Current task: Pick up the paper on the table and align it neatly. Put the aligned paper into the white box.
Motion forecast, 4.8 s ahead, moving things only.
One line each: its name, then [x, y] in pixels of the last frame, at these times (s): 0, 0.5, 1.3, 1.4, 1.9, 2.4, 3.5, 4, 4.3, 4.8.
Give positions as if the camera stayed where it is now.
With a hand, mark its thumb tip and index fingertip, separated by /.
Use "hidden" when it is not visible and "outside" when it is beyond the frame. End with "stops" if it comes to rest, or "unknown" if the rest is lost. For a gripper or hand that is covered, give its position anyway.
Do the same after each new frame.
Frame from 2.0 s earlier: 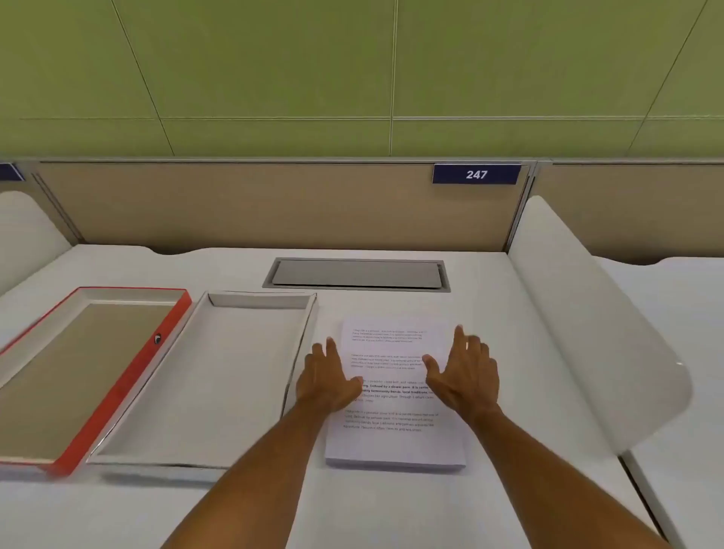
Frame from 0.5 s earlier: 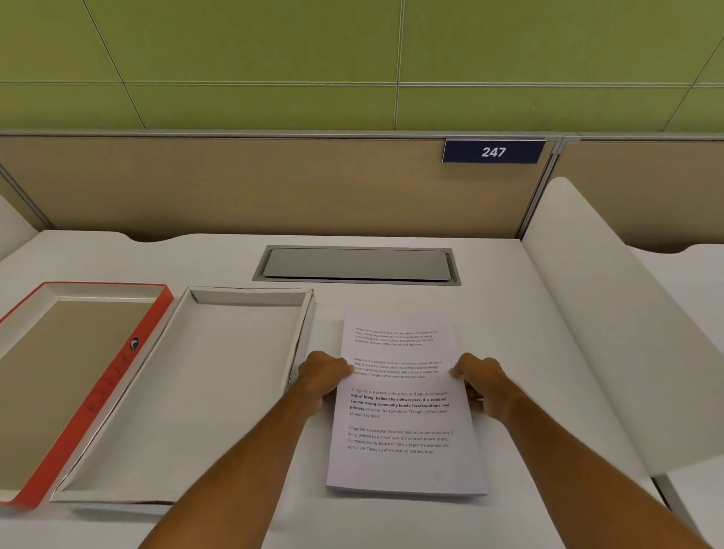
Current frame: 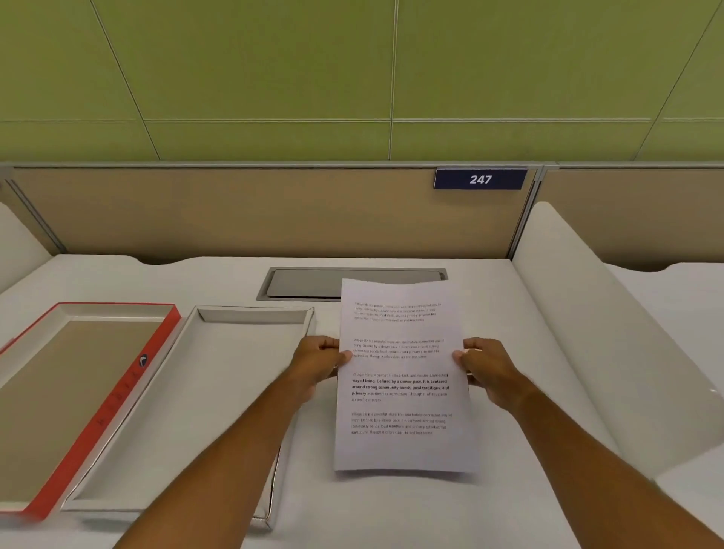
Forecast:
stack of printed white paper: [404, 371] [404, 335] [405, 337] [406, 338] [405, 338] [405, 335] [401, 336] [363, 324] [303, 328] [218, 375]
left hand: [349, 357]/[347, 352] [343, 337]/[337, 325] [357, 263]/[355, 274] [345, 247]/[342, 278] [339, 244]/[338, 273] [343, 312]/[343, 294] [338, 330]/[333, 320] [285, 311]/[286, 299] [222, 313]/[221, 307] [164, 352]/[154, 341]
right hand: [457, 357]/[449, 354] [465, 339]/[462, 330] [466, 260]/[455, 276] [476, 245]/[462, 280] [474, 249]/[473, 276] [464, 317]/[454, 294] [458, 337]/[457, 328] [433, 312]/[424, 301] [368, 309]/[358, 302] [279, 352]/[279, 353]

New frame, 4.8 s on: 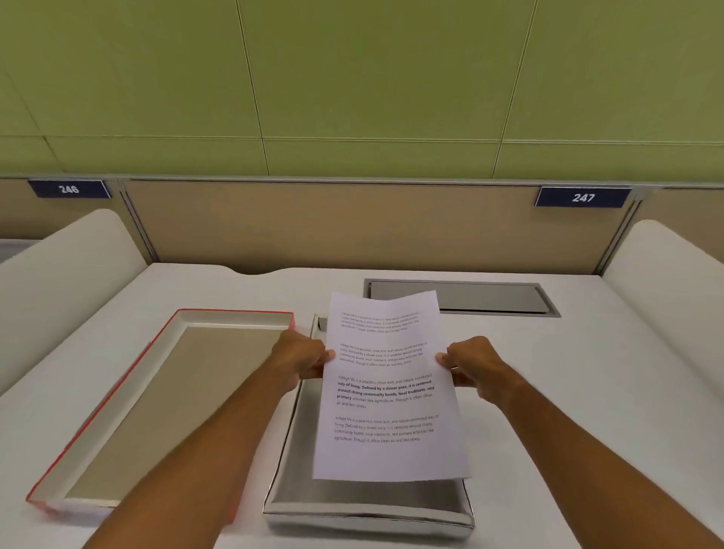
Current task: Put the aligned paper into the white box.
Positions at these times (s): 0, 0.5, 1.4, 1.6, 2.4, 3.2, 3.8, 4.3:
stack of printed white paper: [387, 381] [373, 403] stops
left hand: [328, 358]/[321, 347] [325, 376]/[313, 370] [345, 357]/[330, 368] [347, 357]/[330, 371] [332, 492]/[327, 399] [362, 407]/[328, 392] [308, 338]/[331, 375] [310, 342]/[330, 374]
right hand: [440, 360]/[443, 361] [418, 378]/[422, 378] [406, 384]/[410, 387] [402, 389]/[402, 396] [403, 505]/[403, 411] [388, 433]/[405, 399] [421, 357]/[409, 382] [419, 363]/[407, 386]

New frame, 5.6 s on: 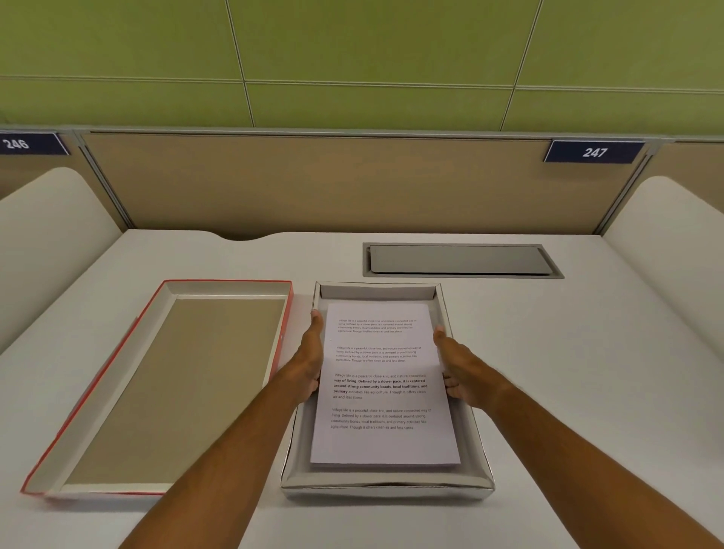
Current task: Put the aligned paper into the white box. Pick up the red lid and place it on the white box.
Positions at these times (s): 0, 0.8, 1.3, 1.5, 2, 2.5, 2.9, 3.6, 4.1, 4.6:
red box lid: [192, 376] [192, 376] [192, 376] [192, 376] [193, 378] [185, 343] [240, 309] [369, 344] [386, 364] [386, 369]
left hand: [320, 312]/[337, 344] [368, 400]/[310, 348] [329, 428]/[273, 365] [304, 419]/[256, 361] [266, 400]/[260, 400] [176, 294]/[175, 302] [78, 271]/[103, 279] [275, 350]/[273, 361] [306, 369]/[299, 383] [305, 372]/[297, 377]
right hand: [436, 330]/[425, 357] [379, 391]/[410, 328] [341, 427]/[373, 339] [316, 420]/[356, 336] [293, 399]/[340, 335] [303, 355]/[327, 323] [322, 346]/[299, 356] [453, 357]/[446, 362] [470, 375]/[462, 386] [464, 376]/[471, 384]

